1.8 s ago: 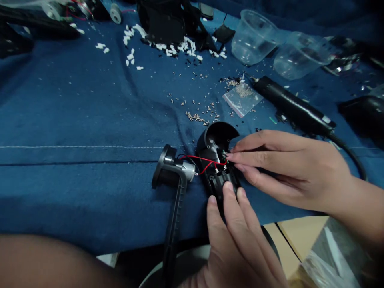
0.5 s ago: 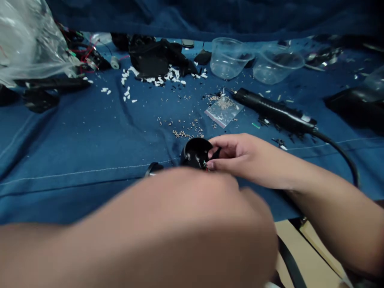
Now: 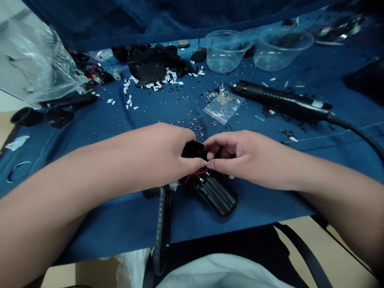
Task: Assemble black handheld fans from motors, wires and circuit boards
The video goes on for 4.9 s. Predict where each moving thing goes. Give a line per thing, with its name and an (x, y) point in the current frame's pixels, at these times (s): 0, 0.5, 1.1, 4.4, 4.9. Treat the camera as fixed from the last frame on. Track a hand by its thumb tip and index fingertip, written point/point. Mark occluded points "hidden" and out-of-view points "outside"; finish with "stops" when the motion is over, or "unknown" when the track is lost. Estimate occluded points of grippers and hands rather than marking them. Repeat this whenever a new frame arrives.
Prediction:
black fan housing with battery compartment: (211, 182) (208, 179) (208, 180) (201, 210) (201, 213)
left hand: (203, 160)/(187, 160) (196, 157)/(198, 152) (191, 151)/(205, 151) unknown
right hand: (208, 164)/(200, 157) (209, 166)/(201, 155) (209, 172)/(211, 171) (201, 174)/(223, 190) (204, 171)/(216, 180)

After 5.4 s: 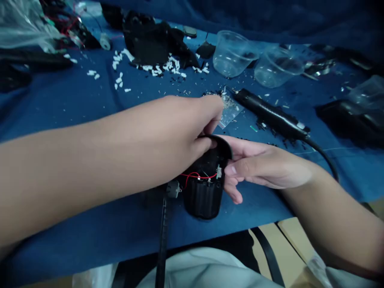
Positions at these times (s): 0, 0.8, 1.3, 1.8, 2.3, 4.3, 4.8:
black fan housing with battery compartment: (206, 179) (205, 178) (205, 176) (207, 178) (207, 178) (219, 190) (219, 189)
left hand: (207, 124)/(203, 126) (211, 153)/(205, 162) (215, 154)/(211, 165) (211, 153)/(206, 163) (212, 151)/(205, 160) unknown
right hand: (223, 173)/(195, 138) (215, 164)/(191, 138) (214, 164)/(190, 141) (220, 157)/(219, 153) (216, 165)/(215, 161) (221, 182)/(221, 174) (222, 179)/(222, 175)

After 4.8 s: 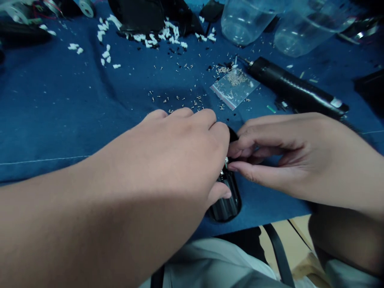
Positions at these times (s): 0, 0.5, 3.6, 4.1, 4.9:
black fan housing with battery compartment: (227, 182) (227, 182) (225, 180) (235, 185) (229, 192)
black fan cover strip with mounted motor: (158, 278) (158, 278) (158, 278) (158, 278) (169, 200)
right hand: (230, 170)/(231, 165) (221, 168)/(229, 166) (221, 174)/(222, 158) (283, 157)/(232, 138) (258, 190)/(209, 143)

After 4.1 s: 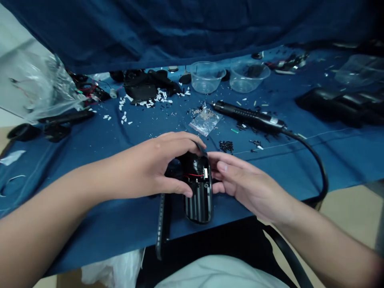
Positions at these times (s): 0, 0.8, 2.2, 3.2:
black fan housing with battery compartment: (198, 184) (199, 191) (204, 258) (288, 215)
black fan cover strip with mounted motor: (163, 214) (165, 197) outside (266, 205)
left hand: (193, 196)/(201, 164) (161, 197)/(168, 169) (171, 227)/(183, 196) (243, 190)/(300, 153)
right hand: (214, 164)/(199, 157) (198, 181)/(189, 162) (223, 255)/(183, 177) (301, 231)/(248, 156)

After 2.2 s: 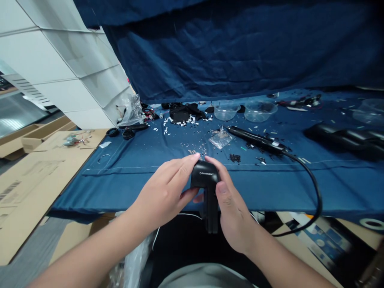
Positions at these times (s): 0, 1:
black fan housing with battery compartment: (208, 192) (257, 184)
black fan cover strip with mounted motor: (199, 196) (243, 171)
left hand: (192, 182)/(202, 157) (236, 173)/(259, 149)
right hand: (215, 179)/(202, 159) (251, 177)/(242, 156)

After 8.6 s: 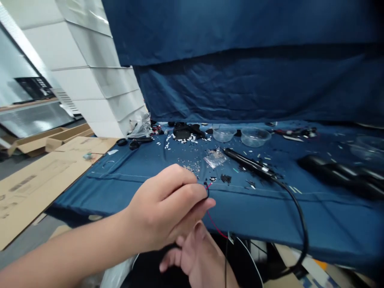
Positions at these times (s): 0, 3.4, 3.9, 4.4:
small motor with red and black wires: (204, 192) (210, 218) (208, 217) (206, 216)
left hand: (205, 199)/(206, 200) (205, 223)/(203, 206) unknown

